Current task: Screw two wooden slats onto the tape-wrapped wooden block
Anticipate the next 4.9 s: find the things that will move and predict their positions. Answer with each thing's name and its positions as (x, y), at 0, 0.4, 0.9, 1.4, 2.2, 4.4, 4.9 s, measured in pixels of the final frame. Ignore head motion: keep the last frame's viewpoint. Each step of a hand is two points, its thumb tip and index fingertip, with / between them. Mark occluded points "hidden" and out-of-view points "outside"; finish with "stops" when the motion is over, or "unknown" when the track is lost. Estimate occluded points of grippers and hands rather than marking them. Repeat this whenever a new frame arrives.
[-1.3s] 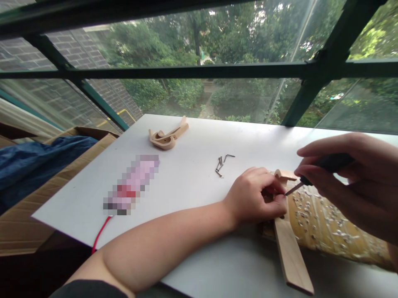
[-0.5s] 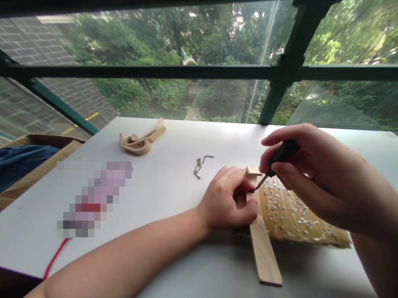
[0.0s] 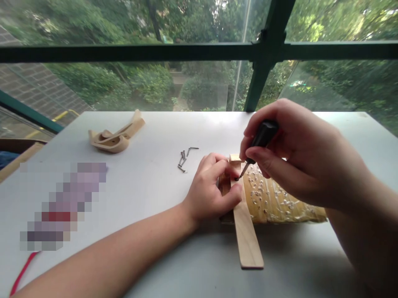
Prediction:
right hand: (252, 158)/(247, 139) (247, 158)/(248, 140) (245, 159)/(247, 144) (241, 158)/(255, 143) (243, 156)/(250, 147) unknown

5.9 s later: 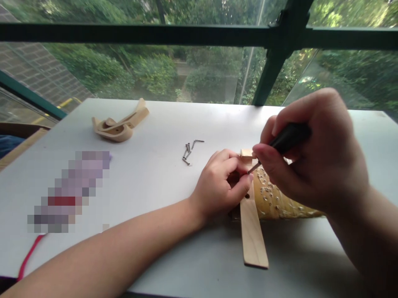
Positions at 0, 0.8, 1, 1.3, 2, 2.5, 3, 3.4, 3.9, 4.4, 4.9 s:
black-handled screwdriver: (280, 144) (286, 141) (287, 141) (284, 142) (284, 142) (286, 142) (294, 150) (286, 147) (286, 151) (284, 147) (278, 148)
left hand: (249, 175)/(243, 181) (245, 187)/(250, 173) (246, 186)/(251, 169) (247, 185)/(252, 168) (252, 182)/(248, 173) (249, 176)/(245, 176) (247, 177)/(245, 177) (250, 177)/(248, 173) (247, 177)/(245, 177) (248, 177)/(245, 177) (247, 178)/(247, 175)
right hand: (252, 162)/(277, 139) (259, 157)/(286, 137) (259, 157)/(283, 136) (258, 160)/(274, 131) (254, 163)/(277, 134) (263, 157)/(278, 139) (263, 163)/(289, 150) (268, 165)/(264, 154) (259, 181)/(274, 162) (258, 168)/(264, 164) (251, 165)/(258, 164)

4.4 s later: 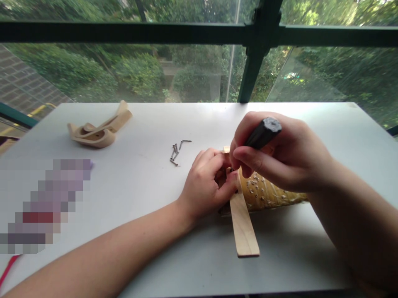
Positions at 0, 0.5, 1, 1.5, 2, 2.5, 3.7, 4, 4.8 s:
black-handled screwdriver: (256, 141) (251, 142) (256, 134) (251, 133) (248, 133) (246, 134) (248, 137) (262, 147) (250, 137)
right hand: (233, 162)/(240, 159) (228, 161)/(235, 159) (234, 148)/(240, 151) (229, 144)/(239, 148) (227, 146)/(237, 148) (226, 148)/(234, 150) (227, 151)/(239, 155) (235, 164)/(243, 139) (251, 151)/(237, 129)

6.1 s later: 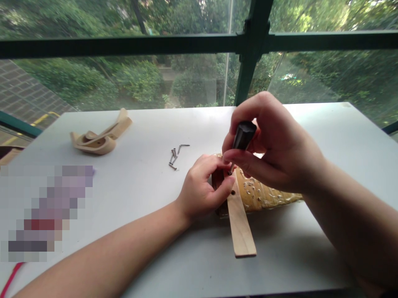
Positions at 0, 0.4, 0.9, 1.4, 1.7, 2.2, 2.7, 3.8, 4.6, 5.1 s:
black-handled screwdriver: (241, 142) (241, 141) (239, 138) (237, 138) (238, 138) (238, 138) (241, 138) (241, 142) (247, 141) (249, 136)
right hand: (229, 160)/(236, 137) (227, 160)/(235, 139) (226, 155)/(233, 135) (224, 156)/(231, 136) (225, 156)/(231, 136) (224, 156)/(231, 136) (224, 155)/(234, 137) (237, 158)/(238, 138) (227, 151)/(236, 145) (236, 147)/(234, 137)

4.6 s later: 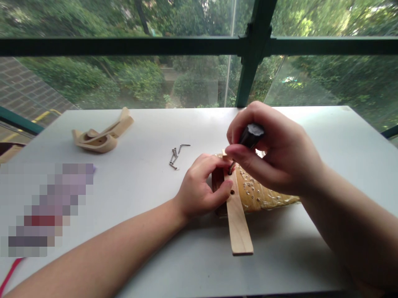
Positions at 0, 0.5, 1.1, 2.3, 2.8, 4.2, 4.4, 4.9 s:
black-handled screwdriver: (247, 142) (249, 138) (240, 140) (247, 134) (245, 137) (250, 140) (250, 141) (255, 140)
right hand: (227, 152)/(236, 146) (236, 148)/(235, 138) (234, 158)/(225, 134) (242, 150)/(239, 129) (232, 152)/(240, 132) (230, 151)/(238, 131) (230, 152)/(238, 131) (236, 152)/(244, 133)

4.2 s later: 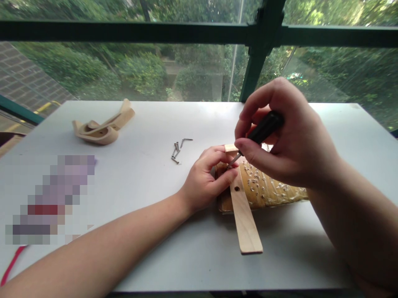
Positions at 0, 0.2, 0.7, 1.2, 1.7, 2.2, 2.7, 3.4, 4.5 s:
black-handled screwdriver: (259, 134) (259, 134) (265, 134) (265, 133) (265, 133) (263, 133) (257, 134) (240, 139) (235, 132)
left hand: (236, 171)/(238, 163) (236, 172)/(235, 161) (234, 173)/(231, 167) (234, 173)/(234, 166) (233, 171)/(233, 170) (235, 171)/(229, 173) (234, 170)/(231, 170) stops
right hand: (237, 146)/(247, 123) (237, 146)/(247, 124) (243, 146)/(254, 125) (242, 147)/(257, 129) (244, 145)/(260, 129) (240, 145)/(255, 129) (236, 146)/(242, 135) (237, 153)/(229, 145) (230, 143)/(230, 136)

